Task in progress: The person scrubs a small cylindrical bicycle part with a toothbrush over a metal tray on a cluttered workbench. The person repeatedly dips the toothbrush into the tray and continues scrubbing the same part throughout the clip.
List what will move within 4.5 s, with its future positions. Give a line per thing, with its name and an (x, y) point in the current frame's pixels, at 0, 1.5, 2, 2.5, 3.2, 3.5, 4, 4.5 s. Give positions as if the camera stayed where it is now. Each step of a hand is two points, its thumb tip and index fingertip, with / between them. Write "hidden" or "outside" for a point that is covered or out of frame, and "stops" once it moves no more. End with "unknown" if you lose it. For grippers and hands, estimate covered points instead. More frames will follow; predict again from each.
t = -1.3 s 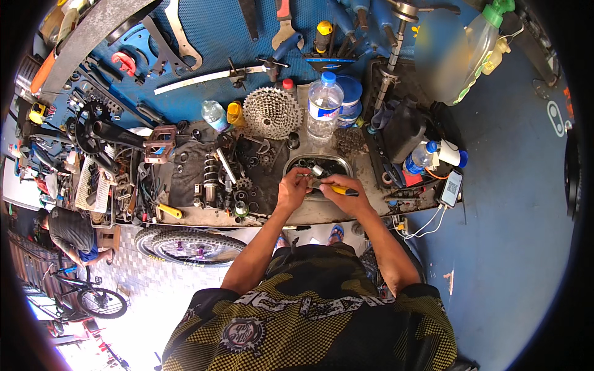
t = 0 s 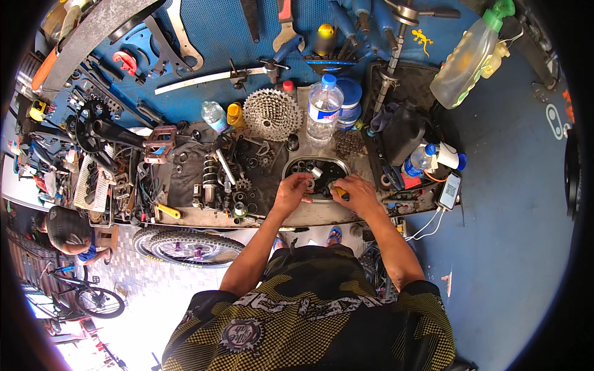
small cylindrical metal bicycle part: (308, 184) (309, 175) (310, 178) (311, 179) (311, 180) (309, 177) (311, 172) (310, 170)
right hand: (333, 191)/(338, 187) (331, 185)/(334, 182) (323, 180)/(325, 178) (324, 182)/(327, 175) (331, 188)/(337, 179) (336, 183)/(340, 180) (322, 179)/(323, 174) (323, 178)/(325, 176)

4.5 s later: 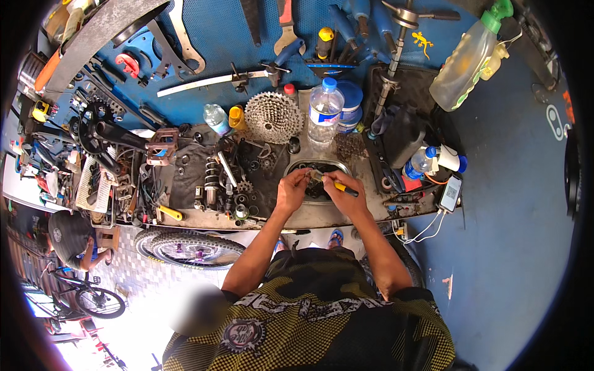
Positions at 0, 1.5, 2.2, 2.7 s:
right hand: (325, 182)/(327, 180) (327, 191)/(328, 179) (337, 189)/(339, 183) (322, 185)/(324, 179)

